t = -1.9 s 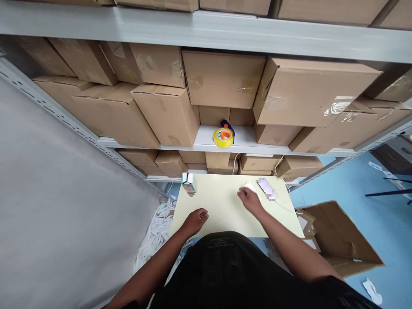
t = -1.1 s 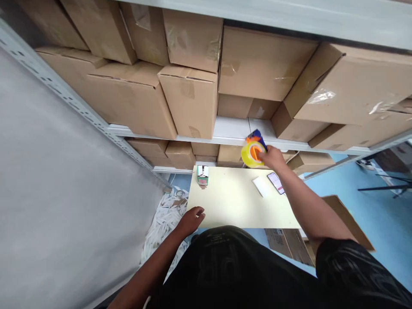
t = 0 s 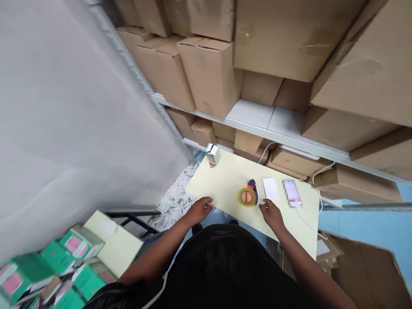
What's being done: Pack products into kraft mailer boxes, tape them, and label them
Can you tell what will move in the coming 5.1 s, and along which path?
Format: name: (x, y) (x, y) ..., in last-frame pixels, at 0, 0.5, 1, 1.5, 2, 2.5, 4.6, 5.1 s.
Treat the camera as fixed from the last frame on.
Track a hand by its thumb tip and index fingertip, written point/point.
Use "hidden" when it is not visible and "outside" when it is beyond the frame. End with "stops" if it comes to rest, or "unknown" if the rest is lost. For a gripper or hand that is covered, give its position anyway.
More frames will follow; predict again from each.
kraft mailer box: hidden outside outside outside outside outside (196, 227) (209, 194)
left hand: (212, 206)/(213, 203) (170, 246)/(173, 237) outside/(111, 298) outside outside outside (170, 244)/(170, 221) (193, 188)/(192, 186)

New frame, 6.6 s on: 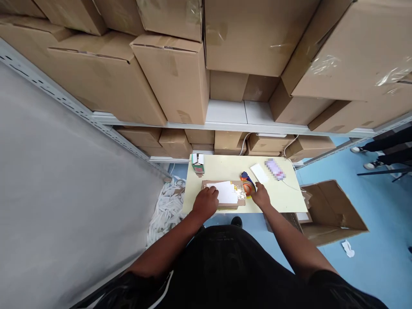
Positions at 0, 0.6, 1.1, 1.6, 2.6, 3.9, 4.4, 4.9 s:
tape dispenser with yellow tape roll: (248, 185) (256, 184) (228, 188) (223, 189) (226, 190) (261, 195) (261, 205) (263, 199)
kraft mailer box: (223, 194) (226, 197) (221, 200) (220, 201) (223, 199) (229, 196) (229, 194) (232, 195)
left hand: (215, 198)/(219, 197) (223, 190)/(225, 194) (217, 185)/(220, 189) (214, 184)/(216, 187) (207, 193)/(205, 189) (223, 203)/(218, 184) (216, 191)/(213, 179) (217, 194)/(213, 187)
right hand: (250, 190)/(253, 184) (261, 187)/(262, 179) (237, 192)/(234, 185) (234, 192)/(229, 184) (237, 190)/(232, 185) (262, 195)/(256, 188) (267, 205)/(265, 198) unknown

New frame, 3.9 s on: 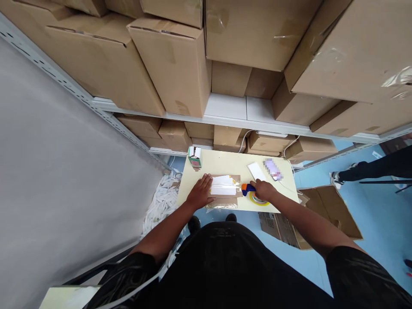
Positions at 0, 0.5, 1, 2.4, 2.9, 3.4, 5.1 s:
tape dispenser with yellow tape roll: (255, 193) (255, 204) (258, 198) stops
kraft mailer box: (223, 191) (222, 190) (225, 191) (225, 181) (223, 189) (220, 189) outside
left hand: (216, 199)/(213, 179) (210, 186)/(208, 174) (210, 189)/(208, 182) (208, 190)/(207, 181) (209, 196)/(206, 183) (205, 189)/(204, 181) unknown
right hand: (256, 194)/(251, 186) (260, 204)/(259, 197) unknown

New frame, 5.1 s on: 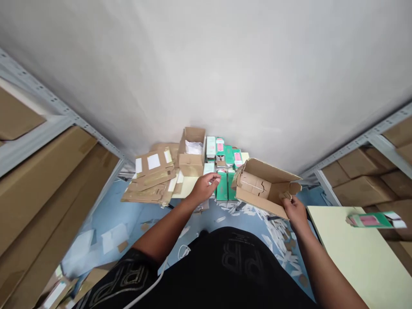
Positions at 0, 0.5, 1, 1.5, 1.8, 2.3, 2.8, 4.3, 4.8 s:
kraft mailer box: (265, 188) (229, 185) (237, 194) (235, 192) (232, 187) (237, 184) (282, 215) (393, 247) (393, 247)
green and pink product box: (375, 221) (375, 221) (375, 221) (375, 221) (375, 221) (375, 221) (375, 221) (374, 211) (368, 206)
crumpled white packing paper: hidden hidden hidden hidden (197, 142) (228, 186) (257, 206) (355, 241) (355, 241)
left hand: (219, 179)/(222, 177) (191, 150)/(193, 144) (196, 157)/(202, 149) unknown
right hand: (283, 198)/(282, 201) (245, 191)/(246, 194) (254, 200)/(254, 202) (253, 198)/(252, 198) (251, 193)/(250, 194) (258, 197)/(256, 197) (298, 235)/(294, 234) unknown

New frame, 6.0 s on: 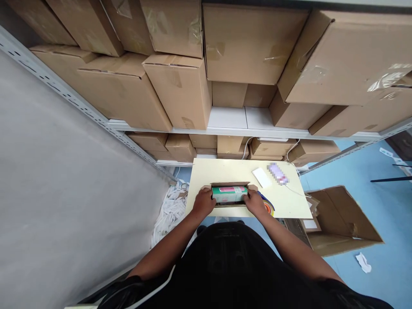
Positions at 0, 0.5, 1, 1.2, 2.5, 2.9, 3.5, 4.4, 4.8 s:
kraft mailer box: (230, 196) (228, 196) (226, 205) (225, 214) outside outside outside outside (206, 298)
green and pink product box: (230, 194) (227, 197) (224, 203) (221, 211) outside outside outside outside (205, 289)
left hand: (214, 199)/(215, 195) (213, 197)/(213, 196) (197, 218)/(204, 209) (183, 248)/(199, 232) outside unknown

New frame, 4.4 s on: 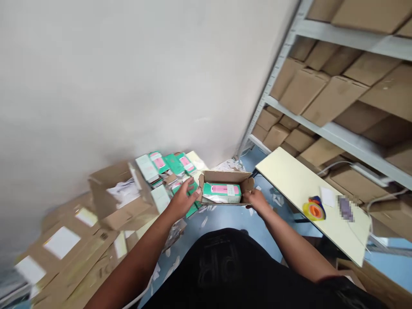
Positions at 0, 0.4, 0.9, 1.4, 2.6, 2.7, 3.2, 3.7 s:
tape dispenser with yellow tape roll: (314, 209) (314, 209) (314, 209) (314, 209) (314, 209) (314, 209) (311, 205) (322, 174)
kraft mailer box: (225, 189) (275, 179) (303, 172) (299, 163) (301, 166) (300, 166) (300, 168) (304, 164)
green and pink product box: (222, 192) (272, 182) (301, 174) (297, 164) hidden hidden hidden hidden
white packing paper strip: (216, 198) (266, 184) (296, 175) (293, 165) hidden hidden hidden hidden
left hand: (200, 190)/(196, 178) (258, 175)/(254, 167) (291, 162)/(293, 161) (285, 158)/(292, 152) (295, 154)/(291, 155) (293, 156)/(291, 155) (294, 162)/(295, 165) (304, 154)/(300, 160)
right hand: (245, 194)/(245, 197) (289, 186)/(285, 188) (316, 182)/(310, 184) (312, 171)/(308, 173) (308, 175)/(312, 176) (308, 175)/(312, 176) (318, 203)/(319, 204) (328, 176)/(332, 169)

